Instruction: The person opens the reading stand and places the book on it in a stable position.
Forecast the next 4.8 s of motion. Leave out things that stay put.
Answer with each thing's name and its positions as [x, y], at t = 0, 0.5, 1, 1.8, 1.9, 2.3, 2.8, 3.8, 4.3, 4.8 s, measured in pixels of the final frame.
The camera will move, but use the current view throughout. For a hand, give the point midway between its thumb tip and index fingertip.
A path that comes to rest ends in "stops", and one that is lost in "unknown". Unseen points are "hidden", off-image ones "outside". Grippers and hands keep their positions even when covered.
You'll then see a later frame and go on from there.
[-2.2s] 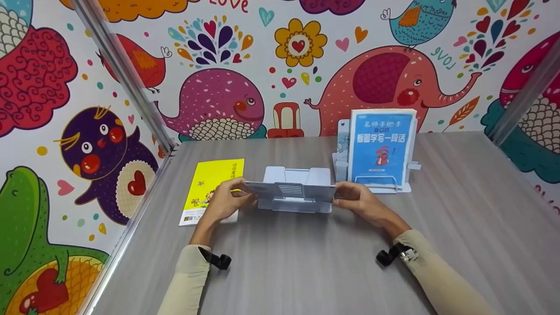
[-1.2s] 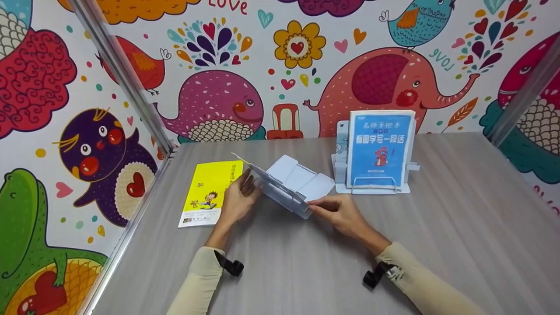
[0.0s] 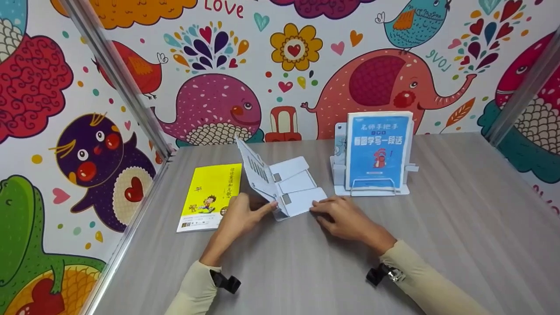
light blue folding reading stand: [277, 184] [272, 177] [273, 176] [280, 176] [282, 176] [282, 178] [281, 179] [285, 176] [287, 176] [291, 175]
left hand: [271, 202] [254, 198] [257, 196] [256, 193] [257, 193] [260, 196] [253, 181] [259, 182] [263, 186] [269, 188]
right hand: [313, 219] [297, 212] [296, 205] [288, 208] [289, 209] [289, 209] [279, 209] [257, 204] [270, 204] [285, 202]

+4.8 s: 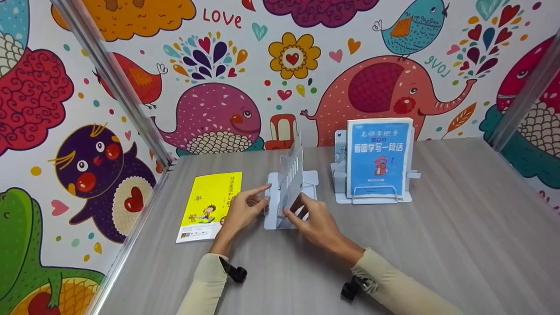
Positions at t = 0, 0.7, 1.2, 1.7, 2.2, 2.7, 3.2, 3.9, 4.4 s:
light blue folding reading stand: [291, 184] [286, 182] [282, 180] [282, 177] [287, 171] stops
left hand: [269, 196] [273, 199] [273, 205] [275, 203] [277, 199] [279, 196] [277, 194] [200, 200] [193, 208]
right hand: [285, 211] [303, 203] [316, 194] [309, 207] [311, 210] [312, 206] [311, 204] [264, 225] [244, 215]

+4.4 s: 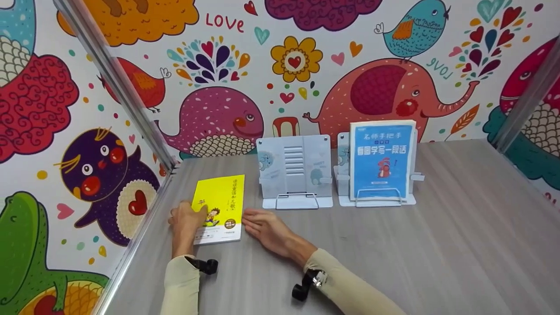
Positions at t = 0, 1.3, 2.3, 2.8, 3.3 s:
yellow book: [216, 208] [220, 188] [266, 161] [288, 145] [299, 145]
left hand: [197, 211] [187, 192] [238, 169] [260, 159] [267, 155]
right hand: [247, 218] [250, 214] [298, 191] [320, 177] [325, 175]

